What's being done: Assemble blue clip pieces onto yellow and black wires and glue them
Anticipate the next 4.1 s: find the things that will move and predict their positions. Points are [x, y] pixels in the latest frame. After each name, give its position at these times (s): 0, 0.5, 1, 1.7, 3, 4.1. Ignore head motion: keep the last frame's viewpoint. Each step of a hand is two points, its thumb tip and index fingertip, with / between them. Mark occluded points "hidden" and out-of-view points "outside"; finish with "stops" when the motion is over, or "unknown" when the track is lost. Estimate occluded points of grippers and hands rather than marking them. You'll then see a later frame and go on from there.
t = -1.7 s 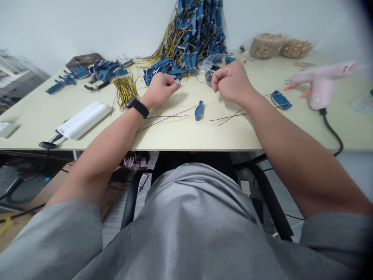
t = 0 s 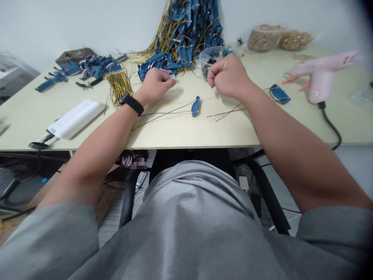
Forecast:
left hand: [173, 81]/[158, 84] [176, 82]/[159, 85] [174, 87]/[161, 87] [173, 90]/[162, 92] [173, 90]/[162, 89] [176, 90]/[162, 88]
right hand: [202, 84]/[210, 85] [203, 86]/[211, 86] [213, 88]/[215, 88] [208, 94]/[205, 95] [211, 93]/[202, 96] [201, 95]/[197, 88]

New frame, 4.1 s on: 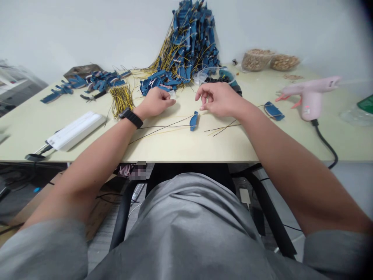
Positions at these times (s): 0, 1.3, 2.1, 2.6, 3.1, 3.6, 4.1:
left hand: [176, 104]/[162, 102] [193, 133]/[198, 112] stops

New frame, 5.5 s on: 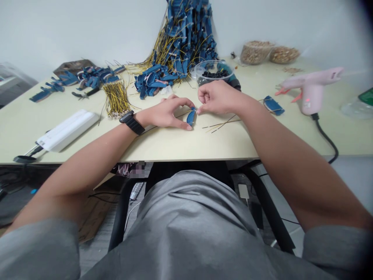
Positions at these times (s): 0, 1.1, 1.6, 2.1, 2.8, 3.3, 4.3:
left hand: [191, 133]/[194, 110] [190, 127]/[193, 105] [187, 87]/[181, 96] [187, 90]/[180, 98] [192, 131]/[194, 106] [188, 107]/[185, 103] [181, 103]/[175, 103]
right hand: [197, 115]/[203, 104] [200, 106]/[201, 103] [201, 103]/[198, 102] [199, 105]/[200, 101] [197, 107]/[198, 103] [198, 108]/[199, 103] [200, 105]/[202, 99]

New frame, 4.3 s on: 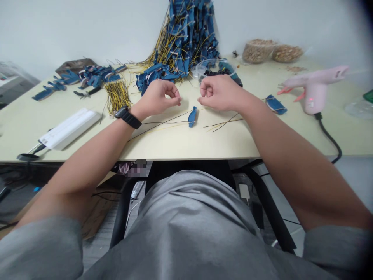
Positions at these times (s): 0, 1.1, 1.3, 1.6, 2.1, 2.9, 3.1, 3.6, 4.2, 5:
left hand: [182, 102]/[176, 102] [179, 99]/[173, 100] [179, 101]/[176, 99] [180, 104]/[175, 101] [183, 106]/[175, 106] [192, 105]/[188, 105] [191, 105]/[188, 105] [190, 99]/[189, 102] stops
right hand: [201, 104]/[203, 98] [199, 103]/[203, 98] [200, 102]/[202, 98] [201, 103]/[204, 97] [198, 101]/[208, 97] [178, 105]/[190, 105] [175, 105]/[191, 106] [178, 102]/[191, 103] [185, 101]/[192, 104] [186, 103]/[191, 107]

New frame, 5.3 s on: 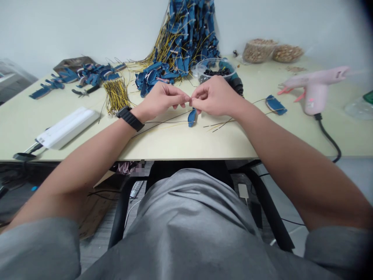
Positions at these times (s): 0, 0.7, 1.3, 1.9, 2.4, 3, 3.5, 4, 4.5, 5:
left hand: [190, 99]/[188, 103] [191, 93]/[189, 99] [190, 92]/[188, 92] [190, 93]/[189, 93] [188, 97]/[192, 92] [186, 97]/[193, 94] [189, 95]/[193, 93] [187, 96]/[190, 94] [188, 97]/[190, 97] [188, 99]/[191, 97]
right hand: [190, 105]/[191, 110] [189, 104]/[194, 106] [192, 99]/[194, 102] [186, 98]/[193, 101] unknown

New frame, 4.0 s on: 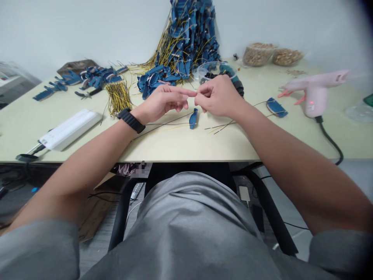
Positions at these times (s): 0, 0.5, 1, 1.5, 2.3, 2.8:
right hand: [200, 100]/[204, 108] [190, 104]/[206, 104] [195, 103]/[212, 101] [195, 102]/[211, 101] [196, 98]/[213, 99] [196, 104]/[208, 104]

